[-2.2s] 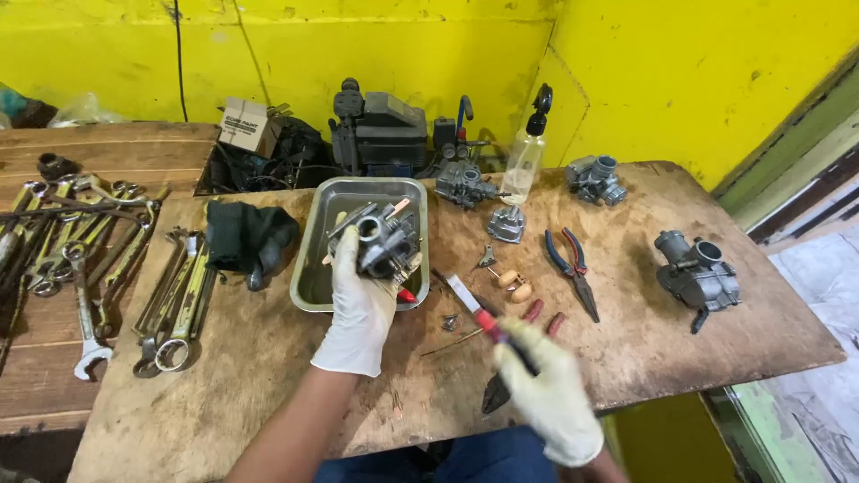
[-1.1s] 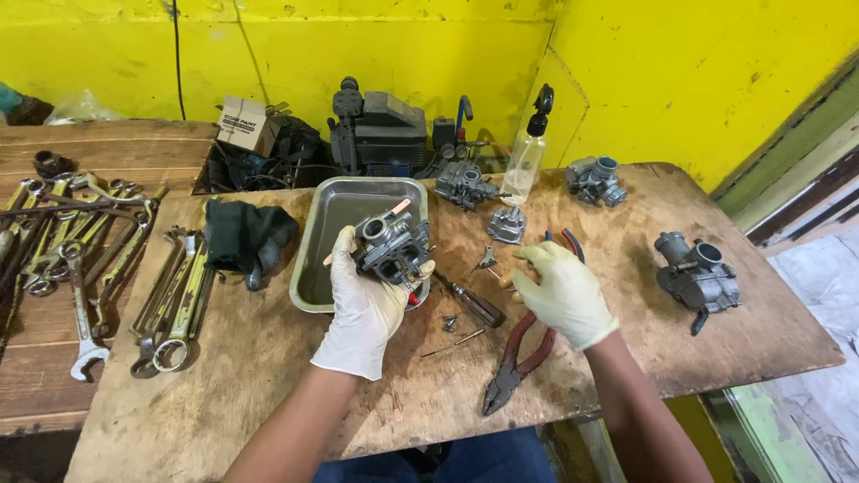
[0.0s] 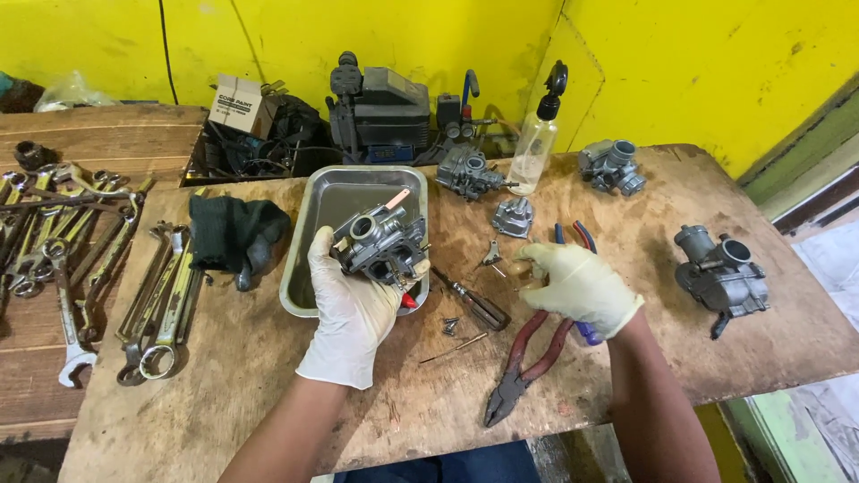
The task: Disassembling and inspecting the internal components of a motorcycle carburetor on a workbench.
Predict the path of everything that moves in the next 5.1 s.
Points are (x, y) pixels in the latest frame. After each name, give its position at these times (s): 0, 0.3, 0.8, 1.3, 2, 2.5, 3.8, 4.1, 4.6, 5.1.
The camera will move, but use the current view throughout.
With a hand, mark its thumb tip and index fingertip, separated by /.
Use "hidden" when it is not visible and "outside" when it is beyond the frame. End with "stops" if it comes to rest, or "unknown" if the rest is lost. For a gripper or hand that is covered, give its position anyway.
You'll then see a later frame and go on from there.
tan twin carburetor float: (526, 274) (473, 265) (398, 278) (398, 269) (400, 271) (411, 285) hidden (449, 320) (398, 404) (404, 394)
left hand: (330, 221)/(355, 224) (333, 223)/(356, 225) (332, 227)/(369, 228) (341, 224)/(375, 225) (349, 228)/(375, 225) (355, 226)/(380, 222) (361, 227)/(379, 226) (362, 228)/(378, 224) (360, 236)/(384, 221) (358, 235)/(386, 221)
right hand: (527, 298)/(520, 261) (461, 297)/(465, 237) (408, 298)/(407, 249) (408, 297)/(423, 245) (390, 287)/(413, 248) (407, 297)/(424, 267) (478, 306)/(483, 265) (455, 357)/(447, 320) (421, 412)/(392, 403) (402, 448)/(411, 363)

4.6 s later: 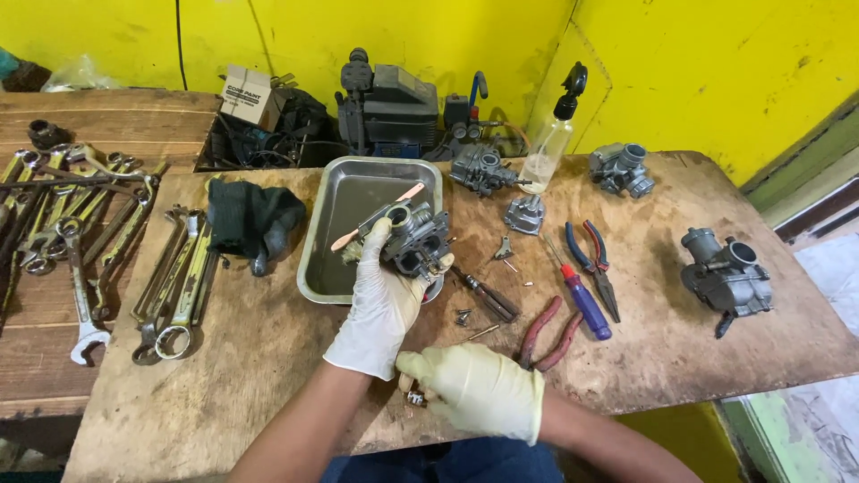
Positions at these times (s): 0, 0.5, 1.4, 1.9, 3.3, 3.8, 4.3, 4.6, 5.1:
open carburetor body: (417, 240) (418, 241) (419, 242) (420, 242) (472, 240) (474, 245) (472, 246) (479, 254) (482, 246)
tan twin carburetor float: (413, 388) (420, 378) (423, 264) (430, 255) (561, 238) stops
left hand: (384, 221)/(404, 209) (382, 220)/(407, 209) (384, 215)/(399, 217) (387, 211)/(402, 219) (415, 248)/(452, 240) (412, 239)/(440, 224) (385, 224)/(433, 218) (404, 242)/(433, 212) (397, 225)/(408, 230)
right hand: (436, 397)/(408, 386) (418, 430)/(428, 348) (435, 277)/(434, 246) (429, 286)/(443, 235) (476, 262)/(502, 195) (477, 269)/(517, 206) (478, 269)/(516, 205) (485, 277)/(522, 210) (493, 272)/(504, 201)

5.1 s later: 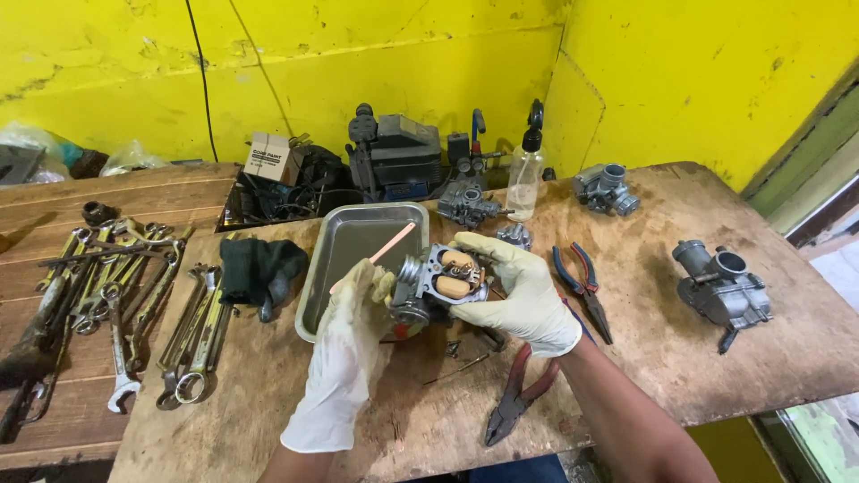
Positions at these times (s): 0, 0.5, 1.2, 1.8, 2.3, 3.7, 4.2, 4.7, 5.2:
open carburetor body: (442, 282) (420, 327) (384, 384) (387, 386) (395, 378) (401, 387) (389, 386) stops
tan twin carburetor float: (455, 274) (455, 274) (455, 274) (352, 362) (376, 355) (383, 364) (364, 364) stops
tiny float needle valve: hidden hidden (508, 308) (508, 308) (508, 308) (508, 308) (508, 308) (471, 334) (423, 368)
left hand: (361, 270)/(373, 273) (349, 290)/(357, 247) (284, 267)/(379, 255) (389, 379)/(424, 294) (402, 402)/(434, 327) (399, 402)/(430, 364) (391, 414)/(419, 359) (395, 409)/(414, 355) (392, 409)/(410, 364)
right hand: (452, 306)/(460, 239) (438, 354)/(429, 277) (402, 411)/(385, 338) (417, 411)/(408, 345) (411, 407)/(413, 353) (446, 361)/(431, 343) (528, 295)/(529, 301) (515, 303)/(524, 313) (427, 374)/(429, 368)

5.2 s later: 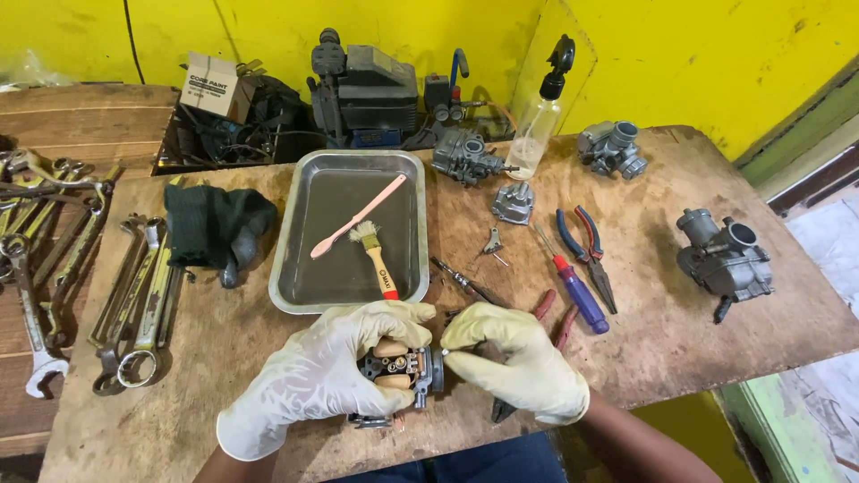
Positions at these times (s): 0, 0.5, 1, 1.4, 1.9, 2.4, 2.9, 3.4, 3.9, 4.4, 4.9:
tiny float needle valve: (444, 352) (433, 361) (432, 363) (431, 359) hidden hidden hidden hidden (473, 360) hidden hidden
left hand: (405, 398)/(424, 344) (408, 388)/(428, 344) (384, 387)/(427, 351) (382, 379)/(431, 344) (392, 380)/(431, 345) (403, 378)/(424, 341) (408, 391)/(424, 339) (403, 382)/(411, 358) (403, 378)/(409, 357) (403, 385)/(421, 338) (414, 385)/(407, 343)
right hand: (445, 357)/(449, 351) (435, 367)/(436, 357) (435, 369)/(437, 360) (433, 366)/(435, 354) (451, 342)/(451, 343) (467, 382)/(478, 389) (460, 354)/(462, 352) (453, 331)/(453, 337) (494, 339)/(474, 336) (484, 364)/(484, 364) (470, 342)/(464, 343)

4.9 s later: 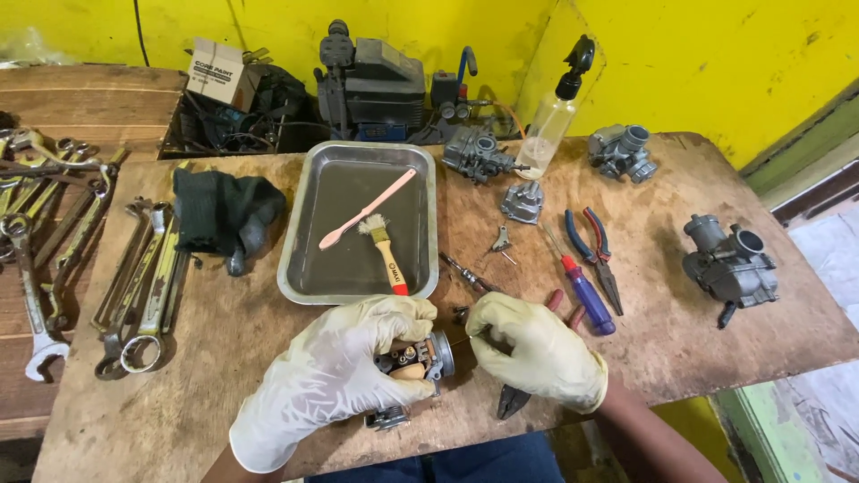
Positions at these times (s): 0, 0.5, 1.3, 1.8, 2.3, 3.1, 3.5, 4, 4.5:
open carburetor body: (411, 366) (412, 370) (409, 370) (414, 375) (414, 376) (411, 384) (411, 384) (411, 384) (404, 377)
tan twin carburetor float: (407, 360) (404, 362) (401, 360) (394, 358) (402, 343) (402, 343) (403, 343) (403, 345) (407, 360)
left hand: (425, 380)/(420, 337) (427, 381)/(420, 335) (415, 391)/(414, 326) (403, 345)/(371, 340) (412, 362)/(399, 299) (411, 356)/(398, 297) (411, 356)/(397, 296) (414, 362)/(402, 297) (420, 396)/(409, 308)
right hand: (479, 339)/(474, 340) (462, 381)/(464, 387) (461, 378)/(465, 385) (460, 377)/(466, 385) (460, 379)/(460, 378) (436, 349)/(429, 341) (438, 350)/(430, 342) (457, 330)/(431, 323) (436, 360)/(424, 350)

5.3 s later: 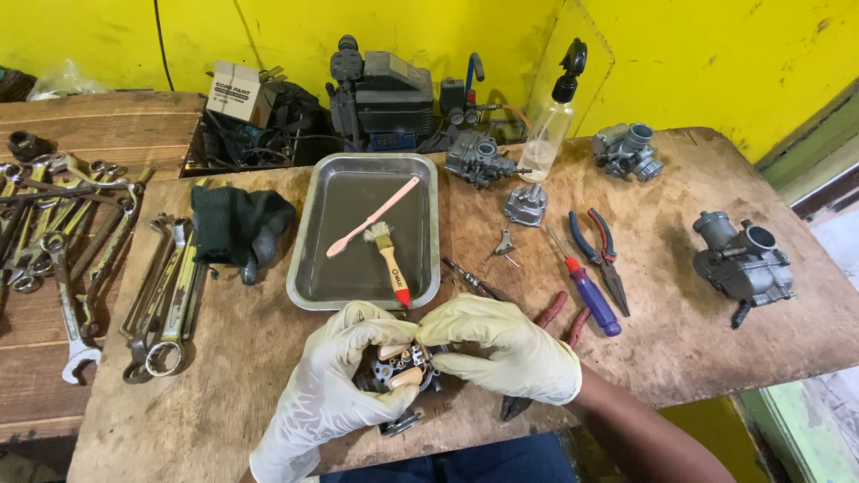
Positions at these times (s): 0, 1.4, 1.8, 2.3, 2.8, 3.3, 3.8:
thin float hinge pin: (511, 260) (512, 260) (499, 288) (475, 340) (477, 381) (480, 430) hidden
left hand: (404, 363)/(414, 344) (398, 358)/(410, 341) (397, 359)/(410, 333) (396, 363)/(407, 333) (400, 361)/(409, 339) (398, 353)/(415, 333) (404, 354)/(420, 327)
right hand: (432, 361)/(427, 344) (512, 263)/(514, 256) (503, 303)/(500, 308) (493, 328)/(494, 340) (466, 364)/(462, 373) (468, 372)/(462, 372) (489, 449)/(479, 435)

